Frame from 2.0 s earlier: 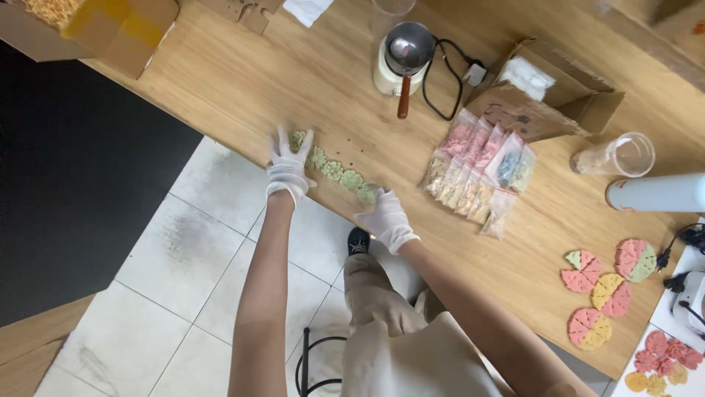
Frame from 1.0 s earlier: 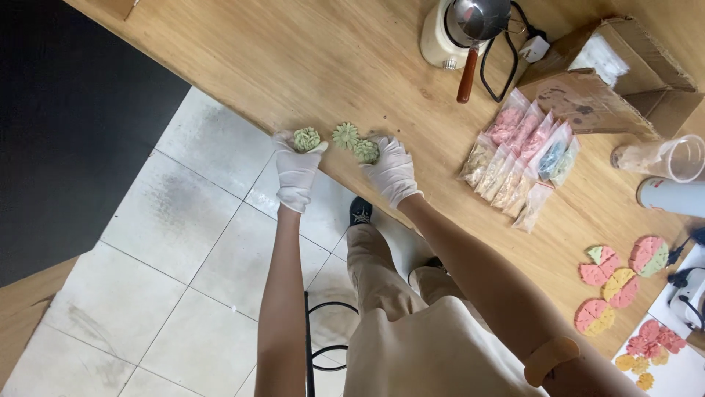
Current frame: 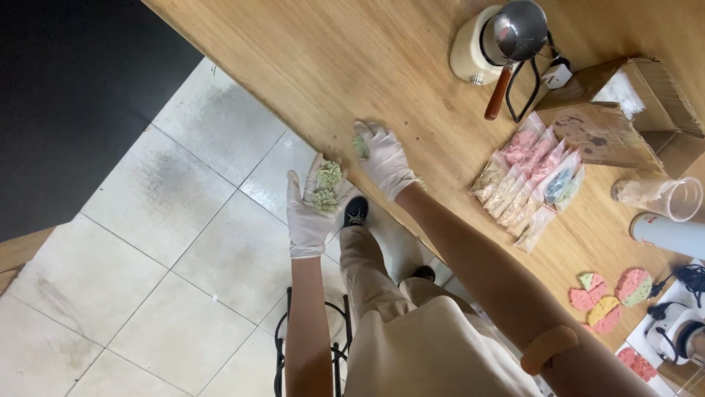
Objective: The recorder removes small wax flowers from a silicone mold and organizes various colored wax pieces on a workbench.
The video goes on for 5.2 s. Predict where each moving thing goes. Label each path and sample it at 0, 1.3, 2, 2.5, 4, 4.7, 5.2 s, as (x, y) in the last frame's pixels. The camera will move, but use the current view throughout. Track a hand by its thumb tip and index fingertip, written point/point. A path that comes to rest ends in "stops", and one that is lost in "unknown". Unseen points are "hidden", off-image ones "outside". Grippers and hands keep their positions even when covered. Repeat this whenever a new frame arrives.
round green wax flower: hidden (367, 175) (422, 186) hidden (686, 305) outside outside
green wax daisy: (360, 146) (320, 230) (393, 207) (503, 265) (616, 283) (644, 284) (651, 282)
green wax rose: (327, 174) (335, 203) hidden hidden hidden hidden hidden
left hand: (288, 174)/(320, 157) (301, 205)/(325, 182) (395, 184)/(422, 182) (574, 272)/(595, 294) outside outside outside
right hand: (358, 148)/(355, 118) (365, 190)/(374, 156) (425, 207)/(439, 173) (565, 311)/(622, 288) (697, 286)/(678, 281) (643, 279)/(679, 271) (636, 280)/(680, 274)

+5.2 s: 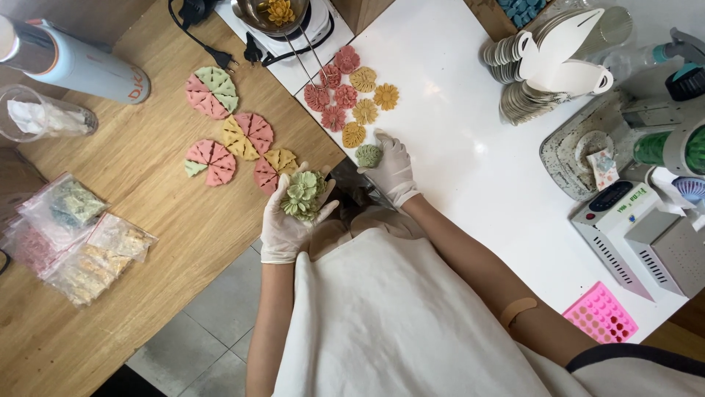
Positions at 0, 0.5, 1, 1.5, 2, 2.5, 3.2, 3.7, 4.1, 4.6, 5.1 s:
round green wax flower: (368, 156) (399, 176) stops
round green wax flower: hidden hidden (382, 161) (388, 137) (400, 145) stops
green wax daisy: (301, 196) (326, 188) (343, 200) (335, 197) (345, 193) (378, 160) (412, 117) (424, 136) stops
green wax rose: hidden hidden (362, 188) (353, 182) (363, 179) (368, 193) (360, 177) (371, 188) (423, 77) (405, 68) (404, 77)
ruffled green wax flower: hidden hidden hidden hidden hidden (349, 207) (343, 198) (351, 204) (343, 207) (331, 210) (373, 189)
left hand: (282, 179)/(305, 165) (310, 165)/(338, 159) (340, 173)/(361, 168) (326, 167)/(355, 163) (336, 162)/(358, 163) (330, 163)/(355, 162) (325, 155)/(361, 157) (342, 164)/(367, 168) (329, 171)/(360, 172) (312, 177)/(343, 174) (347, 153)/(383, 156)
right hand: (360, 171)/(380, 134) (344, 187)/(348, 143) (367, 182)/(374, 142) (374, 150)/(392, 114) (360, 203)/(347, 162) (371, 180)/(369, 143) (403, 141)/(407, 115) (369, 201)/(360, 169) (404, 88)/(417, 74) (406, 60)/(412, 64) (369, 211)/(366, 170)

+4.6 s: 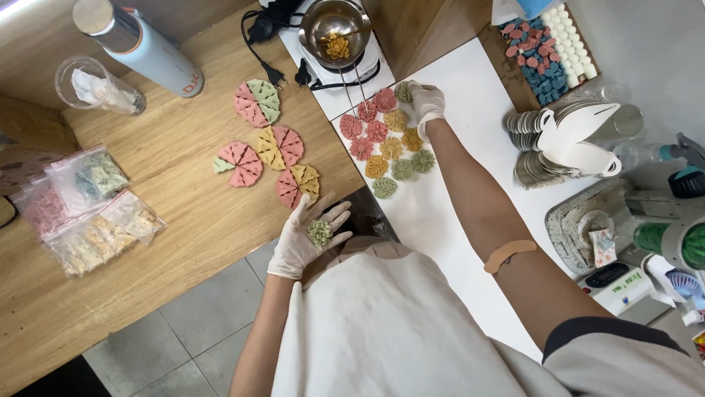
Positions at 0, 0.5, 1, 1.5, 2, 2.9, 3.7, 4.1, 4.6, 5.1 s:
ruffled green wax flower: (319, 233) (361, 214) (413, 138) (415, 116) (440, 112) stops
left hand: (303, 197)/(334, 195) (340, 174)/(376, 180) (315, 180)/(351, 181) (288, 189)/(322, 184) (318, 195)/(357, 194) (260, 157)/(292, 138) (213, 216)/(243, 202) (294, 264)/(310, 245) (427, 329)/(462, 325) (560, 335)/(579, 351)
right hand: (406, 84)/(412, 88) (357, 237)/(357, 195) (395, 148)/(407, 129) (405, 133)/(419, 103) (429, 183)/(437, 167) (285, 254)/(281, 240) (206, 325)/(203, 312) (257, 384)/(261, 381) outside outside

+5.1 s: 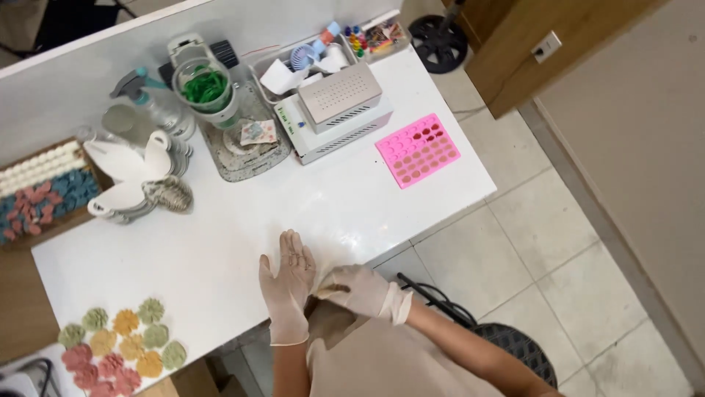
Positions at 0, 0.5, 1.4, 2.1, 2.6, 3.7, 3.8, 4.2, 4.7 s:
pink silicone mold: (418, 151) (418, 151) (407, 151) (411, 136) stops
small pink wax piece: hidden hidden (393, 186) (394, 177) (396, 177) (404, 162) (413, 168) (434, 177) (457, 163)
small pink wax piece: hidden hidden (403, 182) hidden hidden hidden hidden (402, 168) (399, 166)
left hand: (262, 253)/(285, 231) (352, 201)/(363, 197) (390, 186)/(386, 189) (387, 174)/(388, 175) (387, 179)/(386, 179) (384, 175)/(383, 176) (385, 175)/(384, 176) (385, 172)/(384, 174) (381, 170)/(381, 172)
right hand: (324, 296)/(321, 292) (405, 192)/(403, 188) (447, 159)/(453, 153) (399, 173)/(398, 155) (399, 175)/(396, 162) (404, 165)/(407, 156) (413, 167)/(415, 163) (435, 176)/(436, 174) (457, 161)/(456, 165)

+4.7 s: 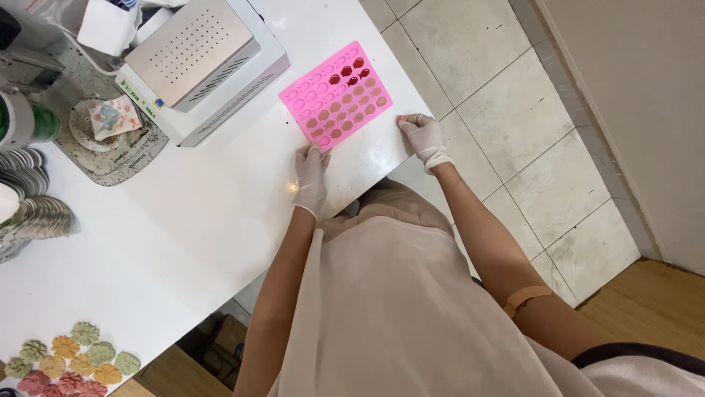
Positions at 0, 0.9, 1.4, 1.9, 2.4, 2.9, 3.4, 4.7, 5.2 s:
pink silicone mold: (336, 96) (336, 96) (336, 98) (335, 98) (336, 103) (337, 103) (337, 102) (312, 126) (308, 128)
small pink wax piece: (336, 133) (336, 132) (336, 134) (338, 139) (339, 141) (342, 133) (343, 128) (414, 109) (411, 109)
small pink wax piece: (347, 126) (347, 125) (347, 127) hidden hidden hidden hidden (317, 155) (315, 156)
small pink wax piece: (358, 117) (358, 117) (358, 119) hidden hidden hidden hidden (329, 151) (328, 151)
left hand: (315, 144)/(317, 144) (326, 138)/(320, 136) (326, 137)/(324, 136) (330, 141)/(329, 138) (331, 143)/(329, 140) (330, 144)/(328, 140) (329, 144)/(327, 139) (291, 161)/(287, 159) (306, 164)/(304, 160)
right hand: (399, 121)/(399, 123) (405, 113)/(406, 111) (420, 101)/(418, 99) (336, 146)/(330, 128) (338, 150)/(331, 133) (348, 130)/(340, 123) (338, 141)/(346, 126) (419, 113)/(419, 107) (333, 152)/(329, 141)

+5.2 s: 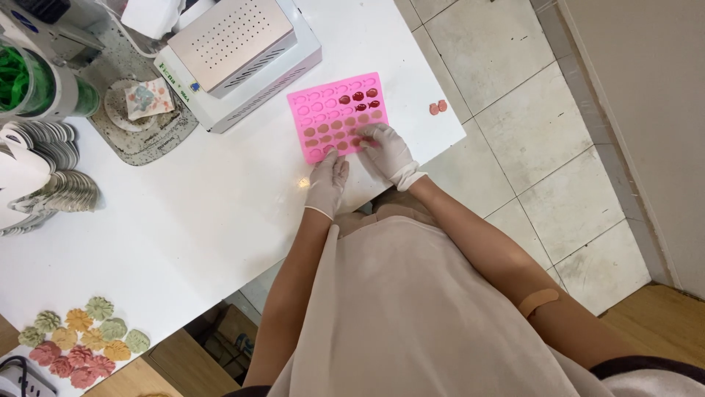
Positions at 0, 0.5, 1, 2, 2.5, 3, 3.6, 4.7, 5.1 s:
pink silicone mold: (338, 118) (340, 119) (341, 121) (328, 129) stops
small pink wax piece: (343, 146) (344, 149) (350, 148) (441, 117) stops
small pink wax piece: (356, 142) hidden hidden (339, 156) (340, 153) (344, 156) (344, 157) (418, 115) (451, 112)
left hand: (333, 153)/(331, 150) (336, 152)/(330, 149) (338, 153)/(333, 153) (315, 162)/(312, 162) (327, 162)/(327, 159) (334, 161)/(332, 159) stops
right hand: (364, 142)/(361, 131) (344, 156)/(339, 136) (347, 156)/(340, 141) (444, 116)/(450, 111) (442, 117)/(446, 111) (347, 165)/(340, 148) (346, 164)/(339, 151) (418, 122)/(419, 115) (455, 110)/(453, 109)

